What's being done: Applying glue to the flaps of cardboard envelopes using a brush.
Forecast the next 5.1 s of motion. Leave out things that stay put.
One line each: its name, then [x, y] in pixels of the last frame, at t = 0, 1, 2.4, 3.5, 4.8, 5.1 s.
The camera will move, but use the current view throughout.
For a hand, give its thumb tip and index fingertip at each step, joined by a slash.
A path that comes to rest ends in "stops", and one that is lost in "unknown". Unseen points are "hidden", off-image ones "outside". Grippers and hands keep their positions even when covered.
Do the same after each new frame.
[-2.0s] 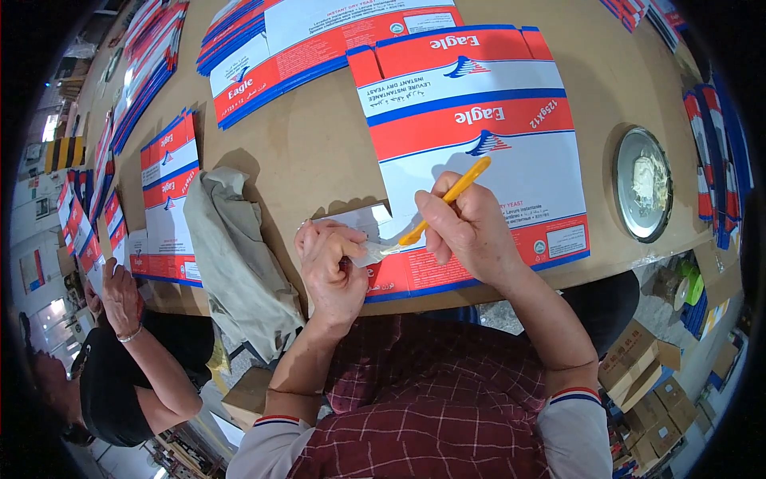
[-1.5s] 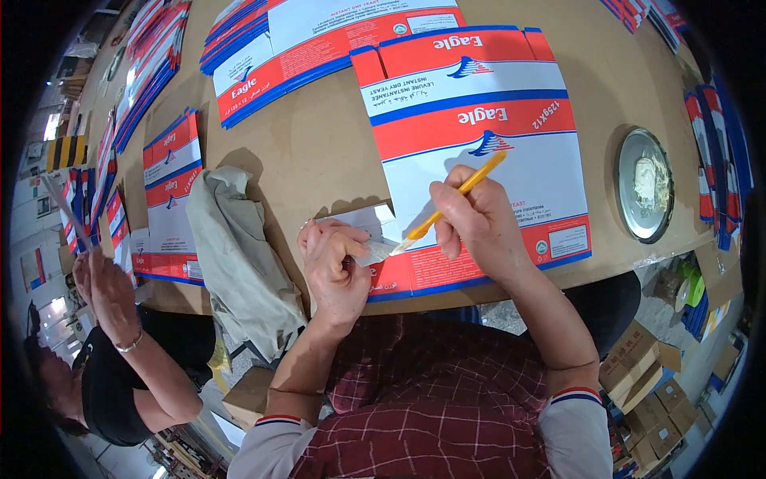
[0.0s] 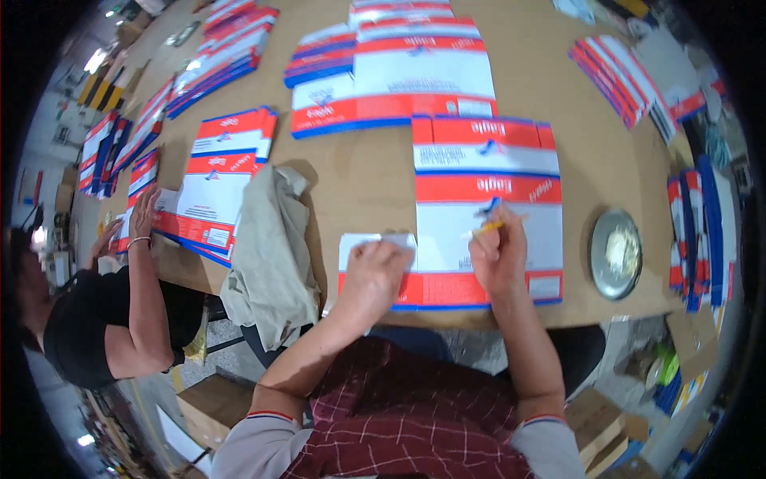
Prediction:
yellow glue brush: [493, 225] [508, 228] [551, 252] [551, 253] hidden [586, 291]
bundle of flat Eagle cartons: [413, 74] [413, 74] [415, 73] [408, 73] [380, 31] outside
left hand: [401, 266]/[403, 254] [354, 145]/[351, 107] [351, 136]/[332, 107] [342, 142]/[332, 109] [322, 92]/[324, 75] [300, 98]/[299, 59]
right hand: [504, 210]/[499, 224] [524, 212]/[521, 226] [574, 243]/[565, 247] [573, 244]/[563, 247] [579, 246]/[576, 261] [608, 270]/[594, 280]

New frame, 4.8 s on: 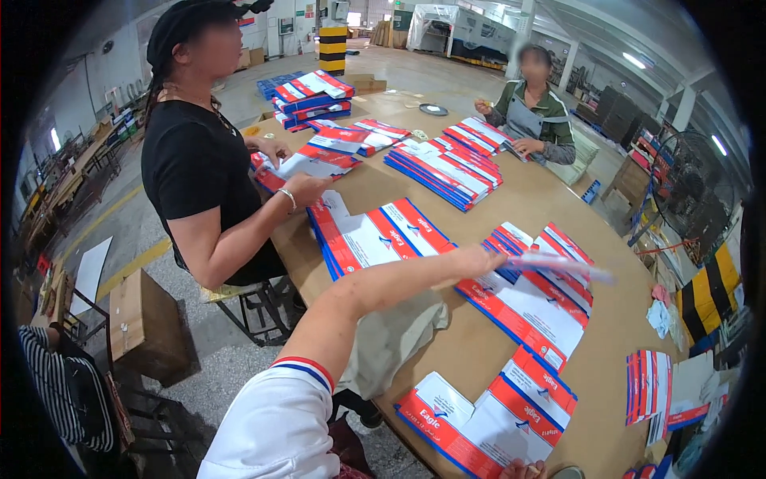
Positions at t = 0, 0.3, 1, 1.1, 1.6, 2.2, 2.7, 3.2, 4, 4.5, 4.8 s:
yellow glue brush: hidden outside [505, 450] [503, 443] outside outside outside [567, 463] [500, 428] stops
bundle of flat Eagle cartons: [551, 266] [597, 259] [511, 421] [515, 419] [515, 417] [512, 423] [532, 436] [503, 415] [516, 419] stops
left hand: [489, 266]/[499, 258] [510, 281]/[529, 263] [420, 436]/[439, 427] [424, 435]/[440, 424] [419, 431]/[437, 409] [417, 430]/[435, 407] [416, 431]/[434, 409] [399, 409]/[422, 389] [415, 413]/[430, 394] [453, 400]/[467, 384] [455, 402]/[466, 381]
right hand: [550, 464]/[542, 471] outside [522, 447]/[515, 449] [523, 442]/[515, 444] outside/[532, 478] outside outside outside/[573, 477] [521, 434]/[514, 433] [520, 423]/[513, 422] [518, 425]/[512, 423]

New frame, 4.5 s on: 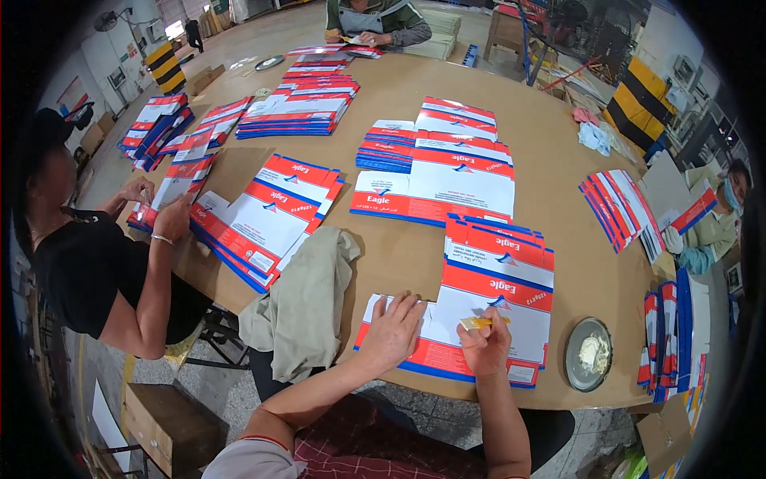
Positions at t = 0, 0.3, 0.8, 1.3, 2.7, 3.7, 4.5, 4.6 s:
yellow glue brush: [481, 322] [479, 324] [483, 324] [488, 326] [462, 348] [469, 336] [479, 316] [480, 315]
left hand: [417, 326]/[420, 303] [420, 326]/[417, 301] [419, 326]/[419, 302] [413, 331]/[423, 303] [387, 340]/[396, 337] [388, 337]/[396, 334] [397, 337]/[402, 332] [397, 337]/[402, 332]
right hand: [498, 315]/[490, 317] [498, 317]/[491, 318] [502, 315]/[496, 317] [504, 317]/[497, 318] [451, 342]/[458, 348] [454, 328]/[462, 335] [483, 304]/[479, 312] [485, 304]/[480, 313]

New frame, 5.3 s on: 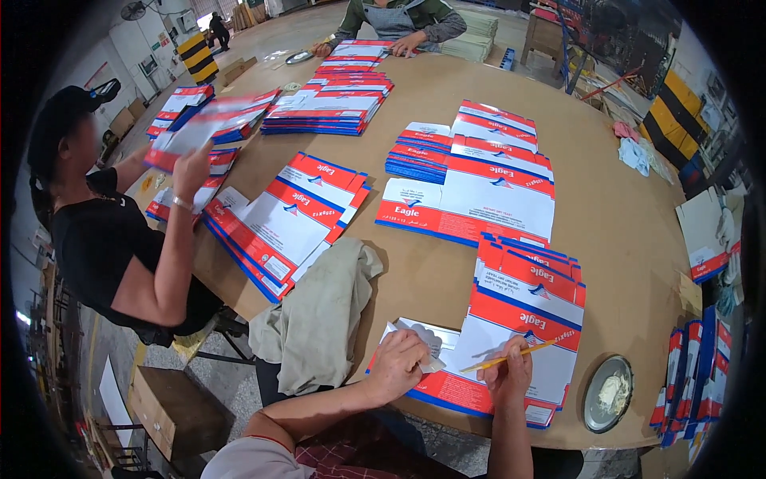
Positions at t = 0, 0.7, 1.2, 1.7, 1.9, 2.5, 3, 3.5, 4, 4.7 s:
yellow glue brush: [509, 356] [510, 353] [503, 339] [472, 341] [467, 338] [462, 336] [462, 336] [491, 348] [485, 344] [484, 346]
right hand: [516, 345]/[507, 354] [502, 343]/[501, 356] [487, 330]/[489, 347] [455, 335]/[463, 343] [448, 336]/[458, 342] [442, 336]/[453, 341] [444, 341]/[456, 347] [486, 335]/[483, 350] [478, 333]/[475, 349] [485, 334]/[473, 348]

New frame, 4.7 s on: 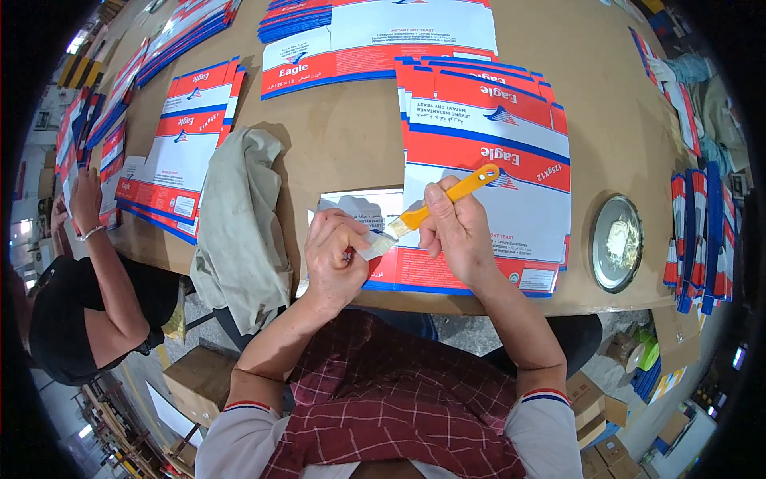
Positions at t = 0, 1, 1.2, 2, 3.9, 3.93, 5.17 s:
yellow glue brush: [442, 202] [461, 198] [483, 182] [478, 161] [464, 146] stops
bundle of flat Eagle cartons: [481, 189] [485, 186] [490, 182] [491, 173] stops
left hand: [352, 246]/[356, 246] [366, 245]/[369, 244] [376, 236]/[376, 227] [430, 271]/[409, 208] unknown
right hand: [436, 186]/[428, 208] [472, 176]/[457, 193] [493, 160]/[481, 176] [494, 142]/[485, 157] [479, 127]/[474, 144] stops

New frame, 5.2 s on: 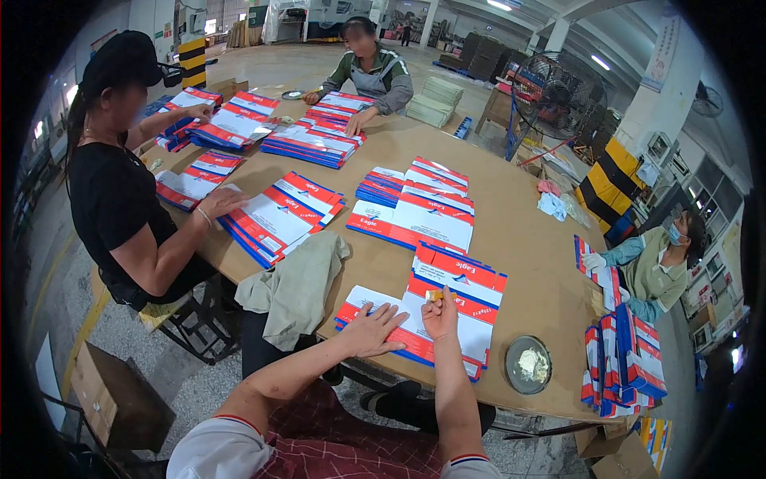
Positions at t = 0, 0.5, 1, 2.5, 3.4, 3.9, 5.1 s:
yellow glue brush: [437, 295] [437, 296] [437, 295] [438, 295] [440, 295] [438, 295] [463, 302]
right hand: [447, 287]/[443, 294] [448, 287]/[444, 295] [448, 287]/[443, 295] [449, 287]/[444, 295] [451, 287]/[446, 296] [450, 287]/[445, 294] [475, 296]/[468, 303]

